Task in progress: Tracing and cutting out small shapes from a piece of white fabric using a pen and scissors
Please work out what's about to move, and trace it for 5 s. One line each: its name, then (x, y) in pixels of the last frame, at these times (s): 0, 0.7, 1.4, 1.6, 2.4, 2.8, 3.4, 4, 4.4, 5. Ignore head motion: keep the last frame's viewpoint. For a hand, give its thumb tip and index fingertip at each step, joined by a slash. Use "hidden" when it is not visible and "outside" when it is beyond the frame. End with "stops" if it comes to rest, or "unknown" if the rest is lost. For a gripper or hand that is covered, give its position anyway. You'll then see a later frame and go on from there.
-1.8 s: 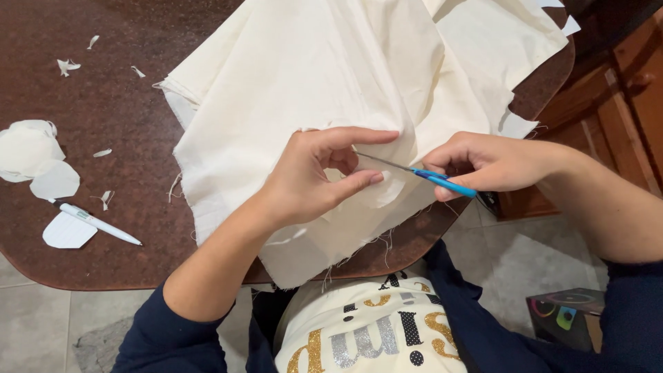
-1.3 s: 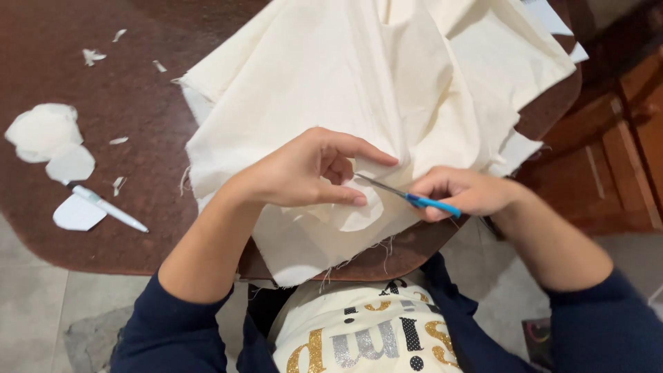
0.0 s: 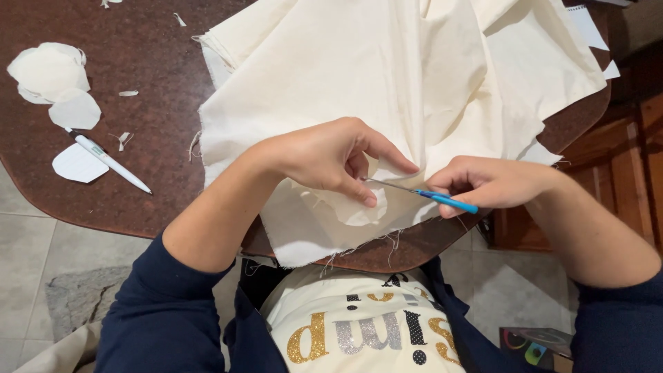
blue-handled scissors: (421, 192) (456, 156) (433, 190) (426, 199) (414, 189) (413, 192) (426, 194) (415, 195) (410, 194) (415, 196)
large cream-white fabric sheet: (378, 88) (402, 88) (414, 95) (410, 91) (395, 84) (394, 86) stops
small rounded fabric cutout: (362, 202) (388, 148) (387, 165) (387, 171) (364, 180) (363, 182) (362, 186) (361, 192) (356, 192) (352, 197)
left hand: (376, 207)/(415, 174) (371, 166)/(388, 91) (410, 167)/(395, 137) (407, 175)/(389, 132) (389, 184)/(346, 138) (388, 187)/(344, 138) (387, 192)/(351, 134) (388, 199)/(354, 138) (382, 203)/(350, 139) (371, 201)/(351, 150)
right hand: (439, 214)/(461, 212) (489, 175)/(481, 186) (444, 218)/(435, 223) (436, 230)/(427, 232) (433, 216)/(432, 215) (433, 218)/(432, 216) (440, 221)/(459, 208) (433, 223)/(437, 214) (430, 223)/(439, 210) (430, 225)/(452, 213)

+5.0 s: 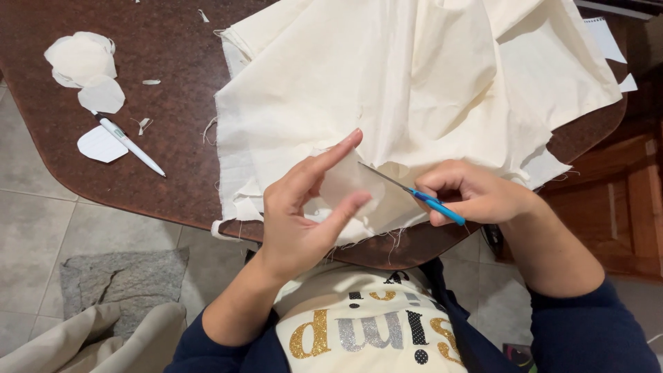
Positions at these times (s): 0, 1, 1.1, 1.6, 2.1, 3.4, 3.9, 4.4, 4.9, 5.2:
blue-handled scissors: (414, 193) (405, 191) (407, 192) (402, 193) (399, 193) (443, 170) (379, 206) (432, 185) (382, 221) (378, 221)
large cream-white fabric sheet: (394, 83) (386, 86) (386, 86) (384, 88) (384, 90) (389, 95) stops
small rounded fabric cutout: (350, 186) (343, 198) (343, 200) (342, 205) (346, 212) (343, 234) (339, 254) (351, 195) (336, 190) (333, 192)
left hand: (369, 192)/(352, 140) (348, 190)/(344, 151) (352, 193)/(348, 152) (355, 197)/(353, 153) (358, 202)/(358, 155) (355, 235)/(348, 146) (347, 262)/(336, 160) (384, 194)/(392, 204) (360, 184)/(373, 182) (358, 184)/(370, 182)
right hand: (427, 221)/(450, 212) (423, 220)/(449, 204) (424, 221)/(451, 206) (419, 220)/(446, 202) (425, 213)/(445, 199) (468, 208)/(443, 203) (373, 246)/(388, 218) (379, 200)/(394, 199) (384, 258)/(380, 253) (378, 256)/(383, 257)

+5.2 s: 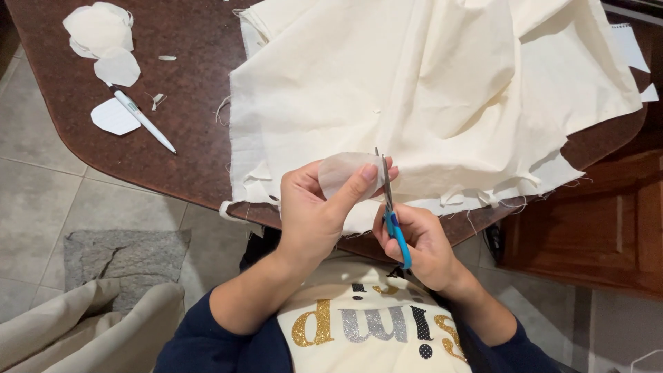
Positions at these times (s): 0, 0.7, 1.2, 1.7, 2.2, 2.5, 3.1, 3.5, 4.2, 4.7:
blue-handled scissors: (390, 210) (389, 214) (391, 213) (393, 213) (393, 213) (391, 214) (391, 212) (420, 205) (484, 191) (486, 206)
large cream-white fabric sheet: (409, 79) (409, 79) (409, 79) (409, 79) (409, 79) (409, 79) (409, 79) (409, 79) (409, 79) (433, 91)
small rounded fabric cutout: (348, 176) (349, 179) (354, 186) (355, 187) (355, 189) (352, 186) (341, 168) (217, 3) (124, 65) (124, 65)
left hand: (375, 169)/(386, 168) (376, 174)/(387, 171) (382, 181)/(390, 179) (384, 183)/(391, 180) (386, 186)/(394, 184) (380, 180)/(391, 181) (356, 156)/(359, 155) outside (268, 148)/(266, 124) (298, 152)/(316, 149)
right hand: (388, 243)/(391, 247) (388, 248)/(391, 253) (391, 249)/(391, 253) (392, 250)/(388, 253) (391, 249)/(393, 254) (387, 248)/(395, 254) (426, 234)/(383, 256) (433, 235)/(407, 246) (482, 225)/(448, 228) (475, 227)/(475, 226)

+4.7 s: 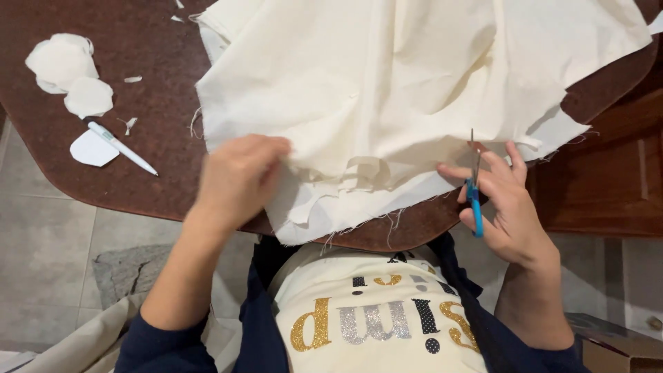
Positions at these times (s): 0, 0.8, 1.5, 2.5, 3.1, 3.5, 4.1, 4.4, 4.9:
blue-handled scissors: (473, 186) (494, 147) (553, 187) (518, 171) (471, 141) (394, 123) (382, 115) stops
white pen: (121, 148) (121, 148) (121, 148) (121, 148) (121, 148) (121, 148) (110, 129) (62, 120) (285, 103)
lined paper template: (93, 149) (93, 149) (93, 149) (93, 149) (93, 149) (93, 149) (93, 149) (95, 141) (73, 168)
left hand: (271, 160)/(288, 154) (385, 140)/(417, 124) (396, 205)/(426, 148) (386, 261)/(411, 212) (362, 220)/(368, 172) (285, 241)/(290, 221) (108, 171)/(70, 149) (100, 157)/(93, 152) (63, 168)/(58, 172)
right hand: (462, 213)/(466, 208) (478, 175)/(454, 139) (557, 233)/(496, 191) (513, 194)/(495, 198) (454, 167)/(472, 163) (399, 155)/(418, 155) (116, 158)/(138, 133) (84, 144)/(89, 123) (240, 113)/(251, 96)

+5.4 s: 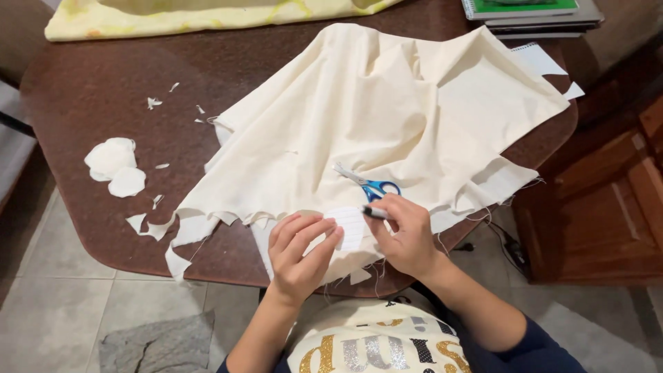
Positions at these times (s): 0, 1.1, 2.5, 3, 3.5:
white pen: (379, 213) (401, 202) (405, 206) stops
lined paper template: (346, 228) (369, 187) (370, 194) stops
left hand: (340, 228)/(343, 233) (284, 236)/(289, 233) (296, 228)/(315, 236) (295, 229)/(314, 235) (305, 230)/(313, 236)
right hand: (362, 211)/(364, 216) (383, 185)/(386, 192) (382, 190)/(385, 198) (380, 194)/(384, 202) (385, 195)/(386, 199)

